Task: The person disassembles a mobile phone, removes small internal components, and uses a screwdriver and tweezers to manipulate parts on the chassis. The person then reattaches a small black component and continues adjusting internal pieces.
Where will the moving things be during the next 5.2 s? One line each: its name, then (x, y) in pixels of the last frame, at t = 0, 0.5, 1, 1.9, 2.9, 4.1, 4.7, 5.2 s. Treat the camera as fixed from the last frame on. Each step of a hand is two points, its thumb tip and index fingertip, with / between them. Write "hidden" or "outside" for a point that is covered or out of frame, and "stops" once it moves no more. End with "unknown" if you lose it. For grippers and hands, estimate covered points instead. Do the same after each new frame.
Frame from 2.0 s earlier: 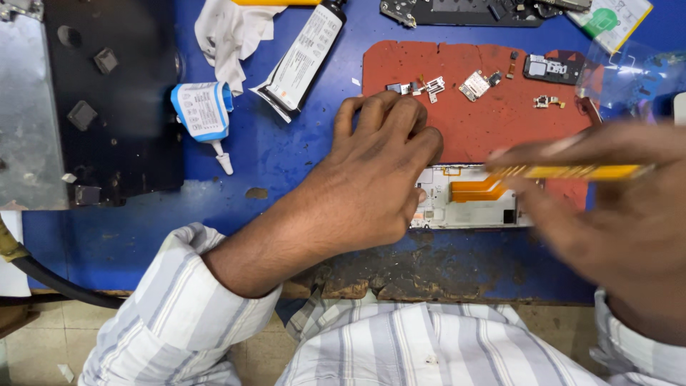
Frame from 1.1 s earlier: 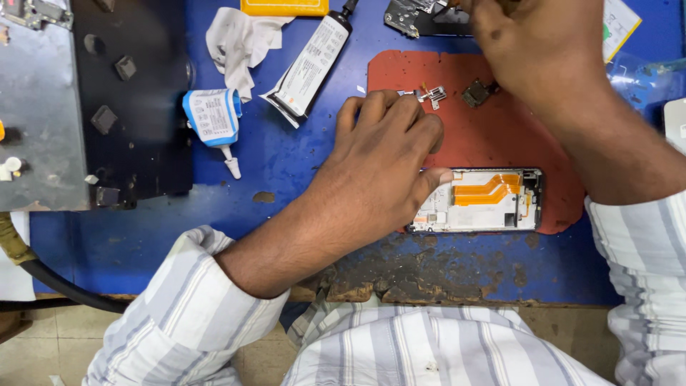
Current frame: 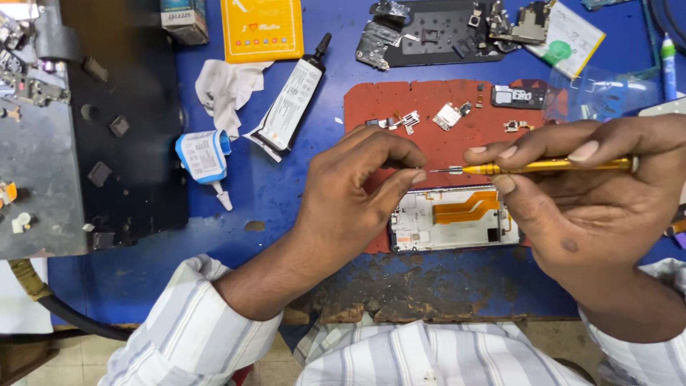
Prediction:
gold precision screwdriver: (536, 166) (519, 179) (507, 194) (509, 177) hidden (413, 240) (461, 223) (513, 205)
open phone chassis with orange ribbon: (454, 219) (454, 219) (454, 219) (454, 219) (454, 219) (451, 206) (454, 203) (455, 218)
left hand: (421, 174)/(412, 165) (419, 180)/(410, 171) (419, 180)/(412, 171) (411, 200)/(413, 157) (366, 196)/(380, 194) (378, 200)/(394, 198) (388, 201)/(394, 197) (385, 200)/(395, 196)
right hand: (514, 170)/(574, 150) (499, 182)/(564, 164) (484, 199)/(533, 188) (493, 180)/(549, 161) (430, 259)/(457, 265) (416, 259)/(418, 251) (421, 266)/(417, 250) (479, 213)/(513, 184)

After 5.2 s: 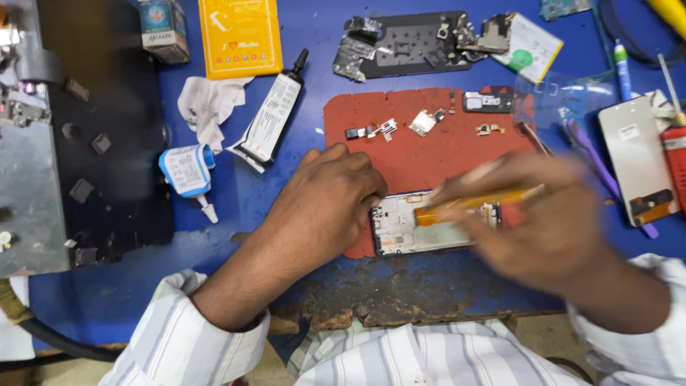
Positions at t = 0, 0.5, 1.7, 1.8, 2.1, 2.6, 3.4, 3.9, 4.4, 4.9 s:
gold precision screwdriver: (480, 200) (484, 158) (463, 156) (462, 156) (451, 148) (463, 147) (456, 146) (458, 155) (459, 164) (461, 174)
small black component with metal tab: (356, 133) (361, 132) (355, 150) (354, 152) (355, 157) (394, 166) (356, 148) (404, 174) (423, 193) (441, 181)
left hand: (365, 203)/(375, 199) (357, 160)/(365, 150) (353, 157)/(342, 147) (352, 159)/(341, 149) (350, 160)/(342, 154) (391, 169)/(382, 161) (347, 143)/(350, 135) (398, 169)/(401, 155) (438, 200)/(439, 176) (441, 199)/(445, 179)
right hand: (450, 210)/(478, 181) (483, 152)/(479, 139) (463, 170)/(461, 145) (462, 170)/(462, 145) (465, 169)/(467, 144) (464, 170)/(469, 153) (470, 158)/(474, 148) (449, 178)/(446, 153) (453, 188)/(451, 168) (472, 174)/(472, 154)

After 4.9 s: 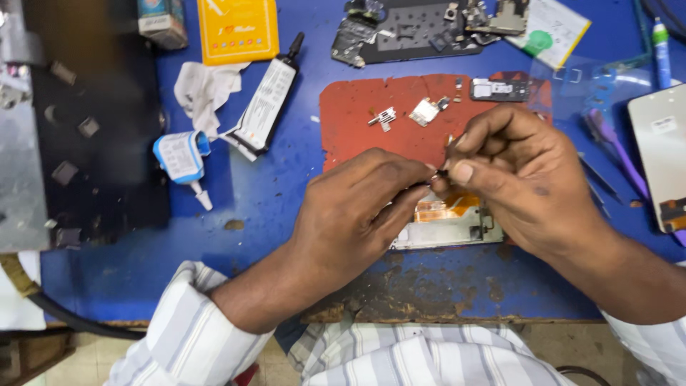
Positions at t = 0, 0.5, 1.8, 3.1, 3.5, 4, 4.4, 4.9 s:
open phone chassis with orange ribbon: (445, 220) (430, 216) (437, 203) (435, 205) (436, 204) (436, 205) (436, 205) (433, 212)
small black component with metal tab: (438, 175) (315, 226) (346, 253) (353, 251) (346, 250) (364, 247) (365, 249) hidden
left hand: (423, 193)/(425, 171) (310, 233)/(301, 219) (350, 263)/(332, 255) (350, 258)/(352, 231) (355, 255)/(348, 238) (357, 253)/(355, 241) (356, 254)/(355, 243) (360, 254)/(356, 249)
right hand: (462, 167)/(463, 145) (425, 264)/(405, 196) (425, 263)/(422, 182) (429, 259)/(412, 197) (428, 255)/(410, 199) (428, 259)/(411, 202) (430, 261)/(412, 202) (433, 261)/(416, 211)

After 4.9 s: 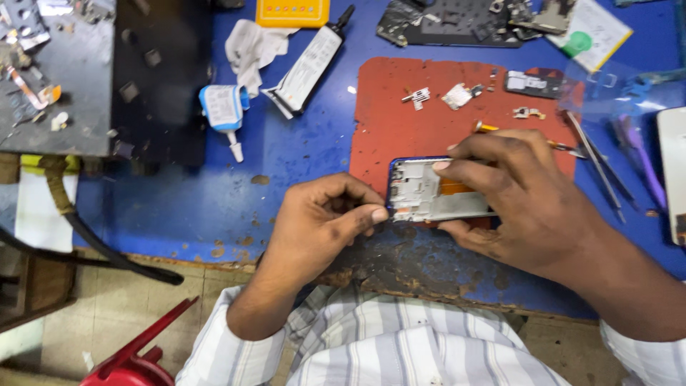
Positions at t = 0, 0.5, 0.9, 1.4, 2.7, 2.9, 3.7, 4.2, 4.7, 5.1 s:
small black component with metal tab: hidden hidden hidden (361, 211) (376, 208) (373, 203) (378, 202) hidden hidden hidden
metal tweezers: (599, 164) (599, 164) (599, 164) (599, 164) (599, 164) (599, 164) (599, 164) (599, 164) (599, 164) (594, 141)
left hand: (382, 209)/(379, 206) (385, 215)/(381, 210) (382, 214)/(380, 204) (378, 213)/(376, 189) (376, 211)/(372, 175) (378, 209)/(374, 173) (372, 209)/(377, 184) (373, 217)/(387, 185) (380, 218)/(394, 193) (385, 217)/(403, 188)
right hand: (449, 228)/(445, 167) (450, 228)/(448, 170) (450, 231)/(442, 174) (448, 232)/(441, 174) (447, 229)/(442, 173) (450, 228)/(445, 166) (451, 232)/(446, 161) (450, 232)/(445, 162) (472, 208)/(478, 152) (608, 171)/(639, 151)

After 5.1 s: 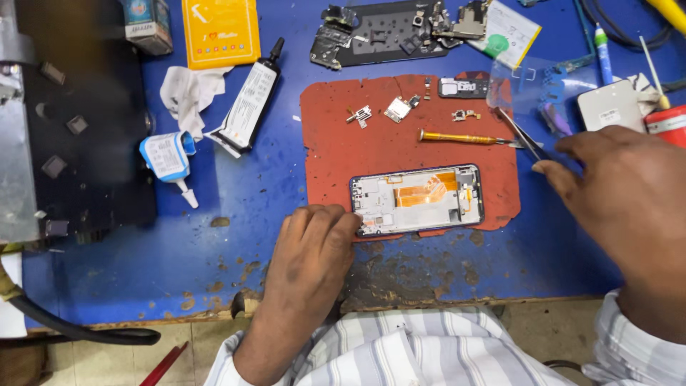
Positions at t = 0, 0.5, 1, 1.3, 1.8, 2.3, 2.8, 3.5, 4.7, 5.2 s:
metal tweezers: (523, 137) (552, 125) (471, 268) (414, 296) (402, 304) (397, 313) (400, 310) (407, 311) (454, 221) (447, 226)
left hand: (345, 243)/(353, 215) (344, 245)/(358, 211) (336, 250)/(350, 212) (335, 251)/(349, 211) (334, 249)/(348, 209) (334, 249)/(343, 213) (345, 246)/(349, 214) (349, 243)/(357, 203) (333, 233)/(328, 224) (332, 234)/(328, 221)
right hand: (539, 163)/(562, 141) (562, 148)/(580, 144) (424, 251)/(439, 240) (386, 269)/(383, 260) (373, 270)/(371, 260) (372, 280)/(370, 264) (374, 276)/(374, 263) (380, 272)/(379, 260) (430, 238)/(434, 180) (430, 243)/(426, 179)

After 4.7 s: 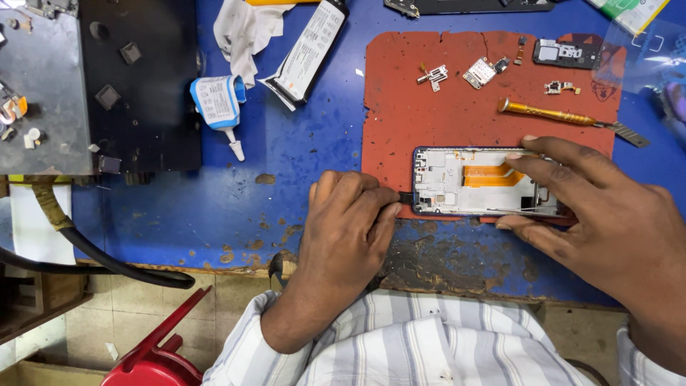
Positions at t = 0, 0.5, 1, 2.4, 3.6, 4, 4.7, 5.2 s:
open phone chassis with orange ribbon: (489, 183) (488, 186) (486, 201) (497, 211) (492, 212) (495, 215) (493, 197) (483, 185)
small black component with metal tab: (406, 198) (403, 202) (407, 215) hidden hidden hidden hidden hidden
metal tweezers: (541, 212) (532, 216) (541, 232) (561, 267) (553, 256) (574, 245) (537, 214) (645, 233)
left hand: (397, 208)/(394, 197) (395, 209)/(394, 194) (397, 211)/(398, 202) (398, 221)/(407, 221) (402, 221)/(408, 220) (419, 251)/(430, 246) (349, 209)/(348, 210) (396, 219)/(403, 199)
right hand: (502, 227)/(520, 161) (501, 232)/(511, 159) (497, 244)/(511, 173) (498, 246)/(536, 187) (498, 249)/(524, 184) (503, 255)/(527, 181) (509, 241)/(518, 165) (560, 197)/(568, 169)

